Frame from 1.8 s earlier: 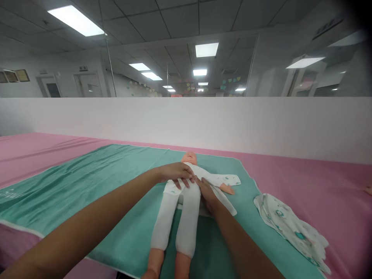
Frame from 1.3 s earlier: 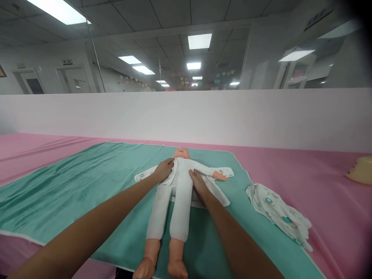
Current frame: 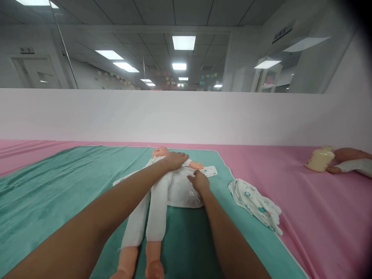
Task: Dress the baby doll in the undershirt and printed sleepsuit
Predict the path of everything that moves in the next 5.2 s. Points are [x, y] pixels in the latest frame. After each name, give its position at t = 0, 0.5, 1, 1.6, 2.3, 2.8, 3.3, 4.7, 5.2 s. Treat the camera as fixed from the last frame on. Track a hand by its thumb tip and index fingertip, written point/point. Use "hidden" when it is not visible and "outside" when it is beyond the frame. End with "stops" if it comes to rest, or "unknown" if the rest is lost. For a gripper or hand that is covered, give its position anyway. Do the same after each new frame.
baby doll with white cloth body: [160, 178] [153, 183] [164, 185] [158, 183] [162, 180] [158, 182] [154, 181] [145, 189] [115, 185]
white printed baby shirt: [184, 188] [183, 184] [182, 182] [164, 179] [159, 173] [150, 169] [143, 168] [150, 174] [150, 174]
white printed baby pants: [256, 203] [256, 203] [256, 203] [256, 203] [256, 203] [256, 203] [256, 203] [244, 192] [176, 209]
left hand: [179, 163]/[183, 162] [175, 165]/[180, 166] [188, 167]/[188, 167] [158, 164]/[161, 164] [151, 171]/[151, 166] [152, 186]/[154, 173] [147, 183]/[151, 185] [151, 190]/[156, 191] [138, 251]/[159, 196]
right hand: [190, 176]/[194, 176] [203, 163]/[204, 167] [188, 167]/[185, 160] [175, 171]/[174, 170] unknown

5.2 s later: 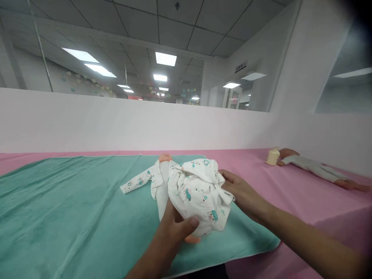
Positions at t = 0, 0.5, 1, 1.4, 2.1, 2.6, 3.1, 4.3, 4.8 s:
white printed baby pants: [199, 195] [189, 225] [227, 254] [235, 257] [213, 227] [221, 239] [187, 259] [205, 259] outside
left hand: [197, 213]/[189, 185] [188, 205]/[184, 188] [228, 251]/[208, 189] [197, 177]/[201, 184] [156, 185]/[181, 179] outside/[219, 247] [184, 195]/[195, 205] outside/[205, 272] [201, 264]/[205, 273]
right hand: [217, 179]/[209, 176] [200, 233]/[193, 212] [241, 197]/[243, 211] [240, 185]/[226, 187] [288, 203]/[232, 168] [217, 203]/[196, 177] [218, 240]/[205, 220] [235, 234]/[202, 242] unknown

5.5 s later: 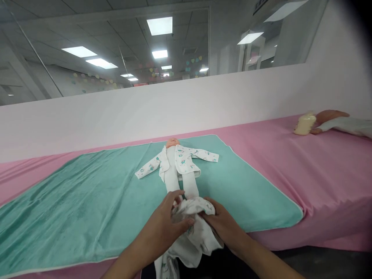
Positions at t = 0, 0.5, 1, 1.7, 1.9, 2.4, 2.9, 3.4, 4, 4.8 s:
white printed baby pants: [189, 231] [196, 229] [199, 222] [200, 219] [202, 219] [189, 209] [182, 202] [176, 196] [176, 204] [182, 191]
left hand: [189, 220]/[186, 197] [193, 219]/[200, 201] [199, 211]/[195, 195] [198, 205]/[191, 192] [199, 202]/[194, 191] [191, 196]/[195, 183] [177, 176]/[179, 174] [168, 171]/[171, 171] [176, 183]/[179, 180] [173, 177]/[176, 174]
right hand: [199, 211]/[193, 204] [207, 209]/[208, 211] [207, 200]/[203, 202] [200, 199]/[194, 196] [202, 199]/[197, 195] [206, 191]/[202, 188] [201, 189]/[198, 184] [201, 178]/[200, 173] [180, 184]/[184, 182] [179, 169]/[192, 176]

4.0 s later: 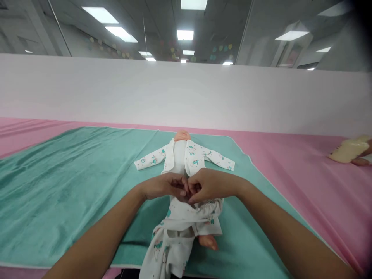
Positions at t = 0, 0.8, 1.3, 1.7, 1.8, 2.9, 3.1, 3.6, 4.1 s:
white printed baby pants: [183, 227] [191, 206] [185, 203] [182, 208] [181, 208] [185, 213] [192, 213] [188, 214] [185, 212]
left hand: [187, 195]/[191, 192] [181, 182]/[187, 180] [181, 170]/[177, 171] [182, 171]/[179, 162] [182, 171]/[180, 162] [183, 167]/[184, 168] [192, 187]/[195, 184] [182, 168]/[191, 171] [181, 168]/[190, 170]
right hand: [193, 199]/[197, 195] [193, 177]/[207, 188] [197, 169]/[194, 175] [188, 187]/[192, 188] [190, 185]/[191, 185] [190, 198]/[184, 192] [200, 172]/[191, 176] [196, 190]/[186, 180] [190, 204]/[180, 190]

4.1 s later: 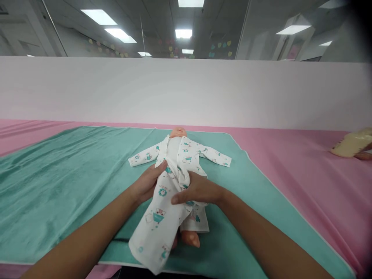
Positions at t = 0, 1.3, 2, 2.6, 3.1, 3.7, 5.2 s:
baby doll with white cloth body: [177, 165] [177, 165] [177, 165] [177, 165] [177, 165] [172, 174] [175, 171]
white printed baby pants: [171, 208] [181, 198] [180, 200] [186, 191] [185, 196] [170, 230] [168, 234]
left hand: [169, 163]/[180, 165] [173, 165]/[184, 164] [175, 167]/[174, 181] [187, 191]/[180, 159] [166, 190]/[179, 167] [155, 250]/[159, 233] [171, 233]/[162, 230]
right hand: [174, 199]/[167, 185] [186, 220]/[177, 208] [193, 241]/[173, 218] [186, 190]/[178, 181] [182, 212]/[169, 177] [171, 221]/[170, 203] [167, 226]/[174, 209]

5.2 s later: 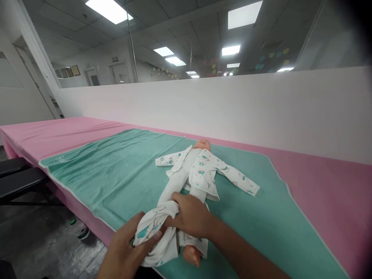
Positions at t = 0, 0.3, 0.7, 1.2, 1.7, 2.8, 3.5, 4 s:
baby doll with white cloth body: [187, 179] [187, 177] [188, 175] [185, 171] stops
white printed baby shirt: [201, 169] [201, 169] [201, 169] [201, 169] [199, 159] [194, 162] stops
white printed baby pants: [164, 232] [167, 226] [168, 216] [173, 198] [179, 189] stops
left hand: [162, 229]/[158, 224] [161, 214]/[164, 214] [154, 214]/[160, 206] [172, 166]/[171, 171] [178, 159]/[180, 160] [172, 176]/[182, 165] [174, 173]/[177, 171] [177, 174]/[171, 171]

